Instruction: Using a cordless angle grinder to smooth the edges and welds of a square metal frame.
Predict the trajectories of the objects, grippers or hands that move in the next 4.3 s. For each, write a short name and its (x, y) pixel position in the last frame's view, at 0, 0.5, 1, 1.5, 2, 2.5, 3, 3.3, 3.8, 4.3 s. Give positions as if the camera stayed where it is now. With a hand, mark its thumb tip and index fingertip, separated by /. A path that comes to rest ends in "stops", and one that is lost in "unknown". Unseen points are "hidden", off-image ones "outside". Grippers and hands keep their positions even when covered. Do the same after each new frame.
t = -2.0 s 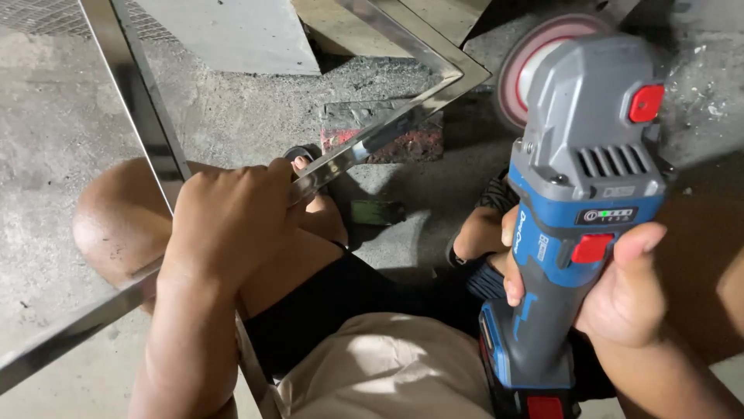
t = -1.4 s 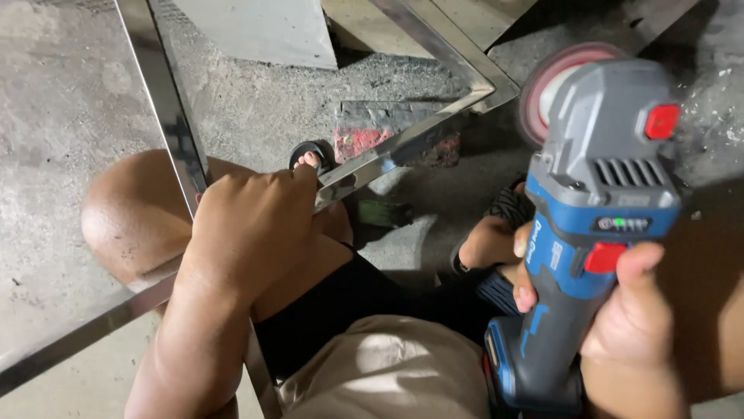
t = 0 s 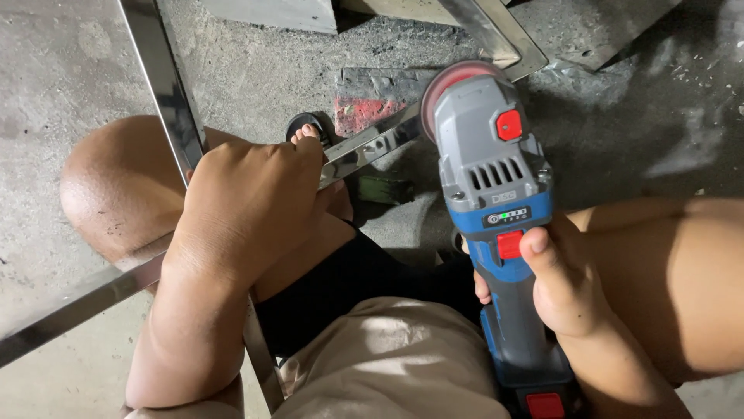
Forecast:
blue and gray cordless angle grinder: (500, 227) (495, 228) (507, 215) (505, 214) (491, 224) (498, 217) (508, 213) (491, 226) (567, 224) (540, 218)
right hand: (534, 237)/(484, 212) (526, 240)/(480, 210) (541, 226)/(485, 208) (543, 223)/(488, 201) (529, 233)/(481, 187) (539, 224)/(479, 204) (550, 222)/(485, 206) (534, 238)/(478, 200) (652, 243)/(541, 183) (555, 239)/(498, 208)

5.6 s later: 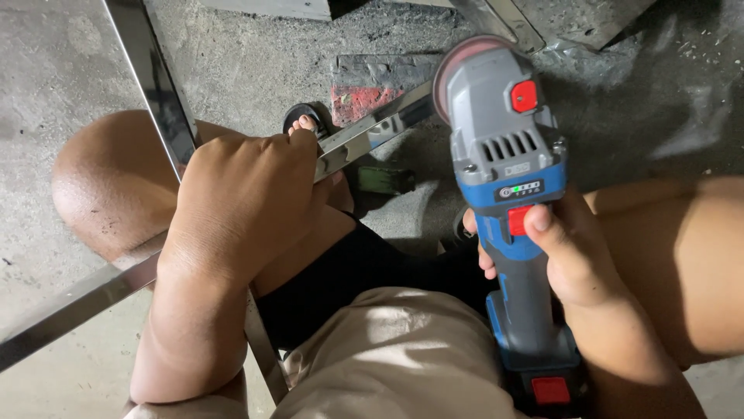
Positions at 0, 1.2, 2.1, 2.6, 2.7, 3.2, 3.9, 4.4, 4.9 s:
blue and gray cordless angle grinder: (511, 204) (492, 219) (494, 216) (493, 218) (487, 225) (500, 213) (498, 210) (508, 202) (490, 215)
right hand: (535, 216)/(492, 176) (521, 233)/(472, 184) (522, 231)/(469, 191) (522, 234)/(475, 183) (516, 241)/(467, 195) (526, 227)/(486, 178) (553, 208)/(477, 185) (560, 195)/(482, 185) (541, 210)/(464, 189)

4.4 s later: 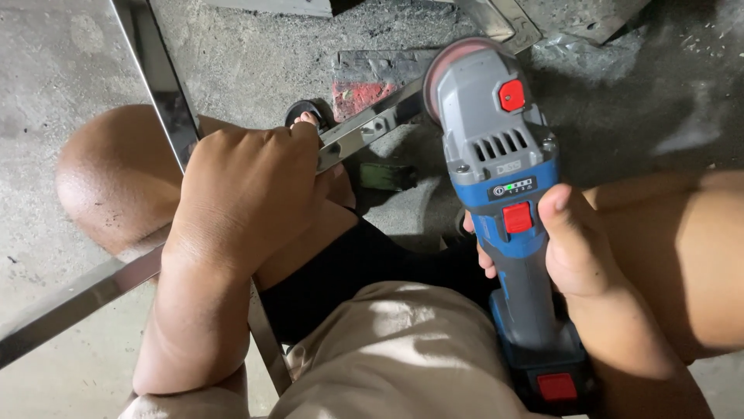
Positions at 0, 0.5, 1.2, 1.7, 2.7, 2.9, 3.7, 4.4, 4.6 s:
blue and gray cordless angle grinder: (508, 200) (491, 213) (490, 206) (601, 190) (614, 207) (608, 198) (554, 187) (542, 183) (542, 182)
left hand: (325, 163)/(290, 159) (324, 161)/(289, 153) (329, 162)/(286, 155) (324, 169)/(287, 159) (293, 156)/(280, 155) (277, 163)/(281, 153) (282, 173)/(275, 170) (290, 162)/(275, 164) (297, 160)/(274, 168)
right hand: (561, 193)/(482, 183) (541, 208)/(465, 187) (537, 199)/(465, 178) (707, 185)/(579, 123) (585, 264)/(595, 137) (574, 255)/(595, 136) (520, 234)/(527, 174) (510, 233)/(505, 174) (509, 233)/(504, 163)

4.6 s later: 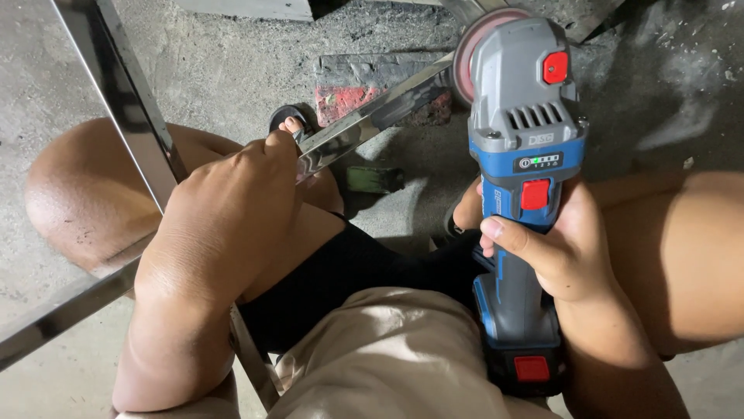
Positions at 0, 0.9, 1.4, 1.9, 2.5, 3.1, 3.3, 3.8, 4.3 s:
blue and gray cordless angle grinder: (524, 180) (534, 175) (516, 185) (528, 182) (536, 178) (578, 170) (615, 168) (666, 205) (670, 208)
shiny square-tube metal frame: (312, 155) (311, 154) (310, 154) (310, 154) (308, 153) (310, 157) (307, 159) (307, 156) (268, 125)
left hand: (282, 163)/(259, 171) (280, 166)/(259, 168) (287, 164)/(259, 166) (286, 163)/(258, 171) (298, 166)/(261, 174) (297, 172)/(263, 175) (296, 174)/(263, 175) (280, 172)/(267, 147) (241, 151)/(231, 144)
right hand: (494, 232)/(487, 163) (502, 226)/(502, 173) (487, 238)/(480, 183) (497, 238)/(490, 169) (504, 230)/(502, 173) (544, 219)/(552, 156) (582, 216)/(600, 128) (647, 259)/(604, 189) (640, 272)/(627, 157)

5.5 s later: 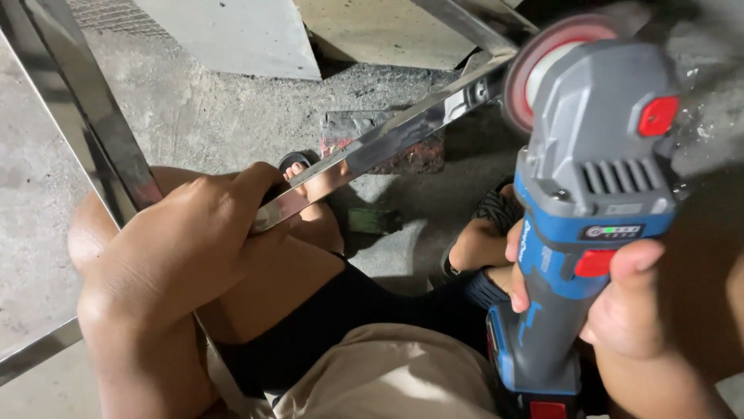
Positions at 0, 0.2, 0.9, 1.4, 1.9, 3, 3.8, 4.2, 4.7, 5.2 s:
blue and gray cordless angle grinder: (575, 241) (564, 246) (544, 236) (558, 222) (548, 226) (536, 232) (525, 234) (546, 218) (532, 230) (537, 229)
shiny square-tube metal frame: (273, 211) (277, 209) (278, 203) (281, 201) stops
left hand: (275, 215)/(244, 189) (266, 221)/(244, 190) (269, 222)/(245, 190) (269, 216)/(243, 187) (269, 214)/(242, 185) (268, 214)/(246, 180) (275, 204)/(250, 170) stops
right hand: (653, 251)/(543, 179) (626, 257)/(529, 203) (596, 244)/(506, 214) (617, 228)/(526, 188) (604, 230)/(511, 206) (588, 238)/(491, 199) (576, 239)/(484, 184) (602, 220)/(505, 193) (582, 232)/(492, 174) (587, 234)/(491, 180)

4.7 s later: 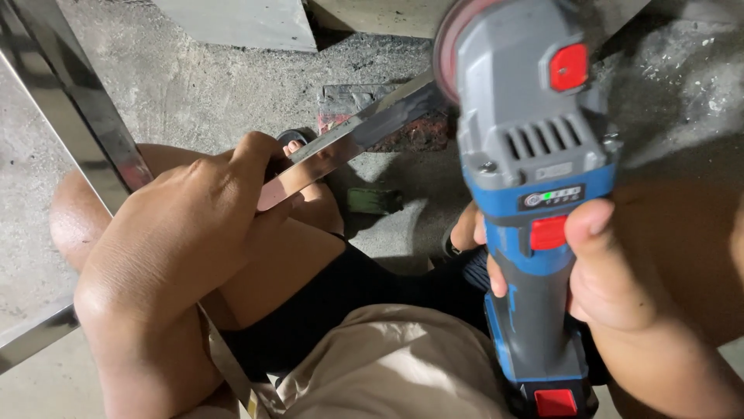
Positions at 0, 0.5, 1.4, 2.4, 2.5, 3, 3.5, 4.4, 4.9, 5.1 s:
blue and gray cordless angle grinder: (538, 211) (544, 210) (545, 215) (568, 203) (566, 206) (575, 207) (583, 196) (570, 208) (587, 192) (606, 180)
right hand: (594, 210)/(494, 153) (600, 212)/(494, 160) (606, 217)/(492, 168) (634, 206)/(533, 155) (634, 209)/(522, 180) (646, 211)/(539, 164) (655, 202)/(552, 153) (635, 216)/(533, 174) (659, 191)/(545, 152) (694, 178)/(559, 151)

